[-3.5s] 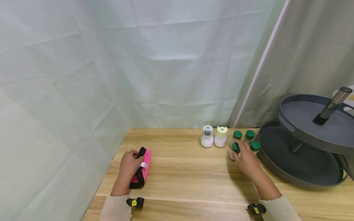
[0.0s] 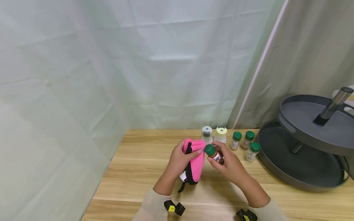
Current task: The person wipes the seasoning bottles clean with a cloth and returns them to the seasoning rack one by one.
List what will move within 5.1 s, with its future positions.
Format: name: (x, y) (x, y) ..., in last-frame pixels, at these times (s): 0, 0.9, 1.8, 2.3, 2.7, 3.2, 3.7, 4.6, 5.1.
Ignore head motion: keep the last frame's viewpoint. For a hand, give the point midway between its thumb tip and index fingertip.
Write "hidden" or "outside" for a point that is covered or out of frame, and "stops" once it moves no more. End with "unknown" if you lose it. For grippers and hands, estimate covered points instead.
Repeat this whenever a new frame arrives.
pink cloth with black trim: (194, 161) (193, 162) (192, 162) (193, 162) (191, 162) (192, 162) (193, 162) (197, 157) (207, 165)
green-capped bottle of red seasoning: (214, 155) (214, 157) (214, 156) (214, 157) (212, 158) (216, 155) (213, 158) (215, 160) (222, 153)
left hand: (192, 147) (194, 151) (192, 151) (194, 152) (191, 150) (193, 153) (193, 150) (194, 147) (207, 159)
right hand: (204, 152) (203, 156) (203, 155) (203, 156) (202, 158) (205, 153) (202, 157) (206, 148) (217, 142)

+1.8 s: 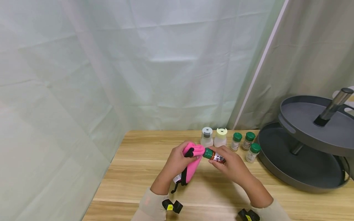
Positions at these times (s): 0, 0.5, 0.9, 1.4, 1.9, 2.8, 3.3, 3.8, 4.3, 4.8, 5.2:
pink cloth with black trim: (192, 163) (193, 163) (191, 163) (192, 163) (193, 163) (197, 158) (208, 165) (206, 164) (200, 161) (210, 169) (205, 165)
green-capped bottle of red seasoning: (215, 157) (215, 158) (212, 159) (216, 156) (213, 159) (215, 161) (222, 154) (220, 155) (215, 159) (224, 153) (219, 156)
left hand: (192, 152) (194, 153) (192, 151) (193, 154) (193, 151) (194, 148) (208, 159) (205, 156) (198, 151) (210, 164) (203, 156)
right hand: (204, 156) (203, 157) (202, 159) (205, 154) (202, 158) (207, 149) (217, 143) (214, 143) (210, 147) (220, 142) (215, 144)

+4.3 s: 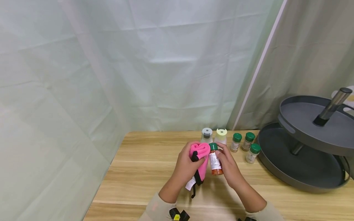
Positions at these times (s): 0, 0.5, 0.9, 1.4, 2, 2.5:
pink cloth with black trim: (200, 161) (210, 170) (205, 165) (201, 162) (209, 170) (201, 162)
green-capped bottle of red seasoning: (215, 159) (224, 153) (219, 157) (217, 159) (223, 154) (216, 159)
left hand: (198, 152) (210, 164) (203, 157) (199, 153) (209, 163) (198, 151)
right hand: (210, 147) (220, 143) (215, 145) (210, 146) (220, 143) (209, 147)

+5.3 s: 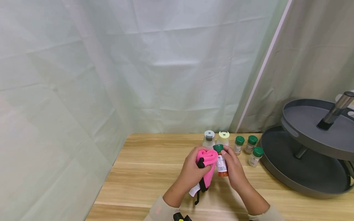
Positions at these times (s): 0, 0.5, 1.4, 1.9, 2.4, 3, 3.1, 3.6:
pink cloth with black trim: (207, 167) (212, 172) (205, 166) (213, 174) (203, 165) (211, 170) (210, 171) (207, 170)
green-capped bottle of red seasoning: (221, 161) (224, 158) (220, 164) (227, 158) (219, 162) (226, 157) (228, 156) (227, 152)
left hand: (205, 159) (211, 166) (203, 156) (213, 169) (200, 154) (210, 163) (210, 163) (199, 152)
right hand: (216, 148) (222, 146) (212, 151) (224, 146) (212, 151) (222, 147) stops

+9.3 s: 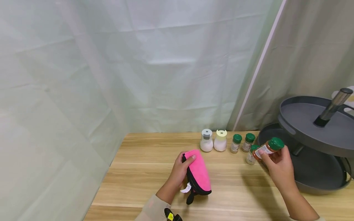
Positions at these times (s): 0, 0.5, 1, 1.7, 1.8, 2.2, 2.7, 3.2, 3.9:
green-capped bottle of red seasoning: (268, 149) (279, 152) (282, 156) stops
right hand: (260, 149) (271, 151) (277, 156) (277, 155) (278, 153) (282, 155) (260, 152) (251, 149) (249, 151)

